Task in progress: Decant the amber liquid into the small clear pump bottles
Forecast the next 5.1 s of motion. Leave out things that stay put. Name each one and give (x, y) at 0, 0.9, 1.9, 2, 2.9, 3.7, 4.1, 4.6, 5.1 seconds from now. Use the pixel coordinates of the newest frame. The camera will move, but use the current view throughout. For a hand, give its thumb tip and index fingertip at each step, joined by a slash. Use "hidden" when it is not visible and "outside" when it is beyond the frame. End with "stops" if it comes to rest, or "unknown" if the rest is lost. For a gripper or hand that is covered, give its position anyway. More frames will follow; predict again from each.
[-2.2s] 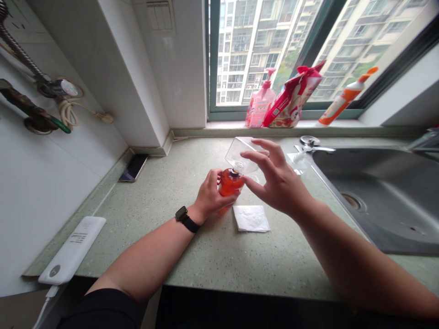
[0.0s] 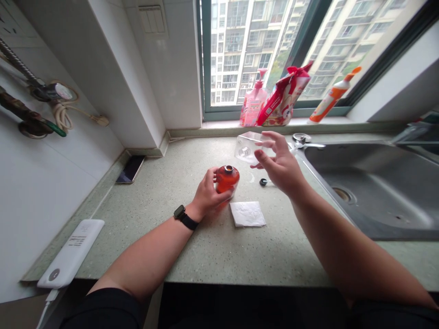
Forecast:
amber bottle: (226, 180) (197, 164) (193, 161) stops
clear square bottle: (250, 148) (255, 160) (238, 175) (236, 180) (229, 176) (224, 177) (224, 179) (224, 180) (226, 186)
white pump head with tube: hidden hidden (281, 182) (281, 182) (280, 182) (260, 174) (256, 178) (256, 178) (242, 183)
left hand: (233, 191)/(222, 172) (202, 165)/(193, 154) (229, 190)/(218, 163) (235, 198)/(224, 165) (230, 189)/(221, 169) (230, 189)/(221, 166) (228, 189)/(223, 168) (227, 190)/(224, 169) (230, 192)/(230, 173)
right hand: (253, 153)/(260, 136) (267, 159)/(261, 154) (247, 171)/(241, 171) (245, 174)/(237, 173) (279, 190)/(278, 182) (262, 179)/(260, 175) (257, 182)/(257, 179) (254, 183)/(255, 178) (241, 187)/(243, 182)

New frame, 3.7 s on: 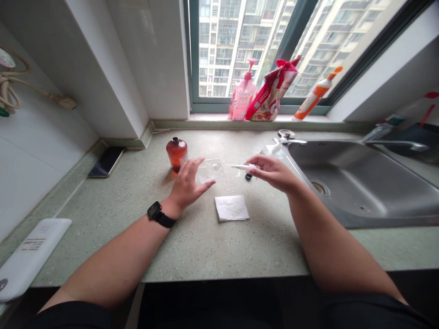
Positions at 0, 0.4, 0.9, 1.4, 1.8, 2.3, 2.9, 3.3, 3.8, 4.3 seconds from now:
clear square bottle: (209, 171) (209, 172) (210, 173) (211, 179) stops
white pump head with tube: (245, 167) (241, 172) (241, 171) (227, 176) stops
left hand: (215, 183)/(207, 159) (213, 183)/(208, 161) (213, 184)/(209, 162) (215, 186)/(215, 166) (218, 188)/(217, 167) (221, 191)/(217, 168) (223, 193)/(218, 168) (220, 192)/(219, 169) (218, 189)/(218, 168) (217, 188)/(217, 167)
right hand: (247, 172)/(245, 169) (242, 175)/(242, 173) (239, 176)/(240, 171) (226, 181)/(228, 176) (228, 179)/(226, 177) (229, 180)/(226, 180) (225, 183)/(227, 179) (227, 182)/(228, 178) (228, 184)/(229, 181) (230, 179)/(228, 174)

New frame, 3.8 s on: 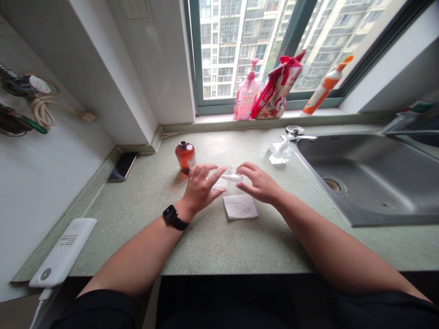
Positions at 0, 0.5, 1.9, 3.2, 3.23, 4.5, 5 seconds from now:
clear square bottle: (219, 180) (219, 179) (213, 167) (147, 161) (147, 161) (154, 159) (154, 159)
white pump head with tube: (235, 177) (233, 176) (222, 164) (147, 151) stops
clear square bottle: (278, 154) (278, 154) (278, 154) (278, 154) (278, 154) (280, 152) (255, 155)
white pump head with tube: (285, 142) (285, 142) (285, 142) (285, 142) (285, 142) (290, 140) (267, 137)
left hand: (226, 189)/(225, 168) (225, 187)/(224, 168) (220, 183)/(204, 156) (159, 160)/(141, 156) (159, 159)/(141, 155) (216, 183)/(200, 191) (218, 182)/(215, 170)
right hand: (235, 183)/(236, 180) (237, 179)/(235, 174) (253, 170)/(242, 159) (237, 176)/(234, 165) (237, 176)/(234, 165) (273, 152)/(294, 141) (254, 159)/(266, 142)

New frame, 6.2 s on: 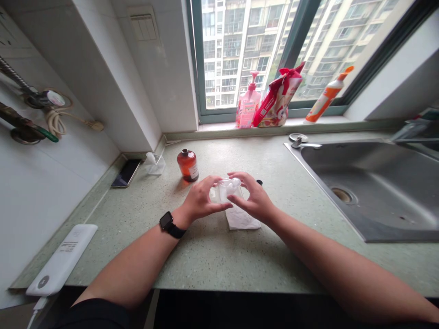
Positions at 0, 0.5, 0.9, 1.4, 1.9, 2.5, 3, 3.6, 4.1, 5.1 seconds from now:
white pump head with tube: (233, 186) (235, 186) (233, 186) (229, 180) (236, 186) (236, 187) (235, 178) (236, 187) (244, 180) (252, 176)
left hand: (232, 207)/(224, 183) (233, 208)/(224, 183) (232, 208)/(225, 184) (229, 202)/(218, 179) (232, 207)/(224, 182) (231, 206)/(224, 183) (230, 204)/(221, 180) (232, 208)/(225, 183) (231, 206)/(223, 179) (226, 197)/(217, 174)
right hand: (227, 196)/(228, 180) (227, 194)/(229, 187) (229, 195)/(226, 184) (239, 183)/(236, 179) (230, 194)/(228, 177) (228, 200)/(225, 185) (236, 188)/(236, 173) (230, 195)/(226, 186) (237, 188)/(236, 178) (248, 182)/(249, 173)

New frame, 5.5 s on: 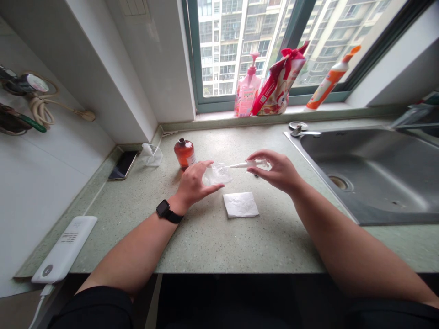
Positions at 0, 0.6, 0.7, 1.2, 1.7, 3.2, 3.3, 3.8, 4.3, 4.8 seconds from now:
clear square bottle: (215, 175) (216, 175) (216, 175) (216, 177) (217, 176) (217, 177) (217, 176) (226, 178) (233, 168) (237, 163)
white pump head with tube: (250, 164) (251, 163) (250, 167) (250, 170) (279, 160) (272, 171) stops
left hand: (224, 186)/(215, 164) (224, 186)/(214, 164) (224, 186)/(214, 164) (225, 187)/(216, 166) (224, 187)/(216, 165) (224, 188)/(216, 166) (225, 188)/(215, 166) (229, 192)/(218, 165) (194, 162)/(182, 145) (192, 160)/(181, 147)
right hand: (246, 169)/(249, 162) (247, 169)/(248, 163) (245, 171)/(246, 166) (244, 174)/(242, 169) (275, 163)/(272, 160) (266, 160)/(265, 156) (259, 158)/(257, 153) (226, 194)/(224, 166) (229, 184)/(231, 162) (232, 177)/(235, 158)

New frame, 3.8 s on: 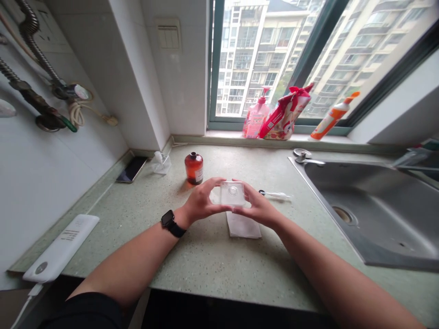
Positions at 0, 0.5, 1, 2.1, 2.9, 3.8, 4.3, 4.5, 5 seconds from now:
amber bottle: (194, 168) (194, 168) (194, 169) (219, 182) (221, 186) (225, 189) stops
clear square bottle: (232, 195) (240, 187) (243, 182) (253, 174) (253, 177) stops
left hand: (234, 210)/(226, 181) (203, 176)/(195, 158) (199, 172)/(190, 159) (226, 194)/(216, 172) (231, 199)/(222, 176) (235, 204)/(225, 180) stops
right hand: (231, 211)/(230, 183) (235, 202)/(238, 180) (238, 195)/(242, 177) (249, 186)/(260, 169) (249, 188)/(260, 167) (257, 187)/(261, 167) stops

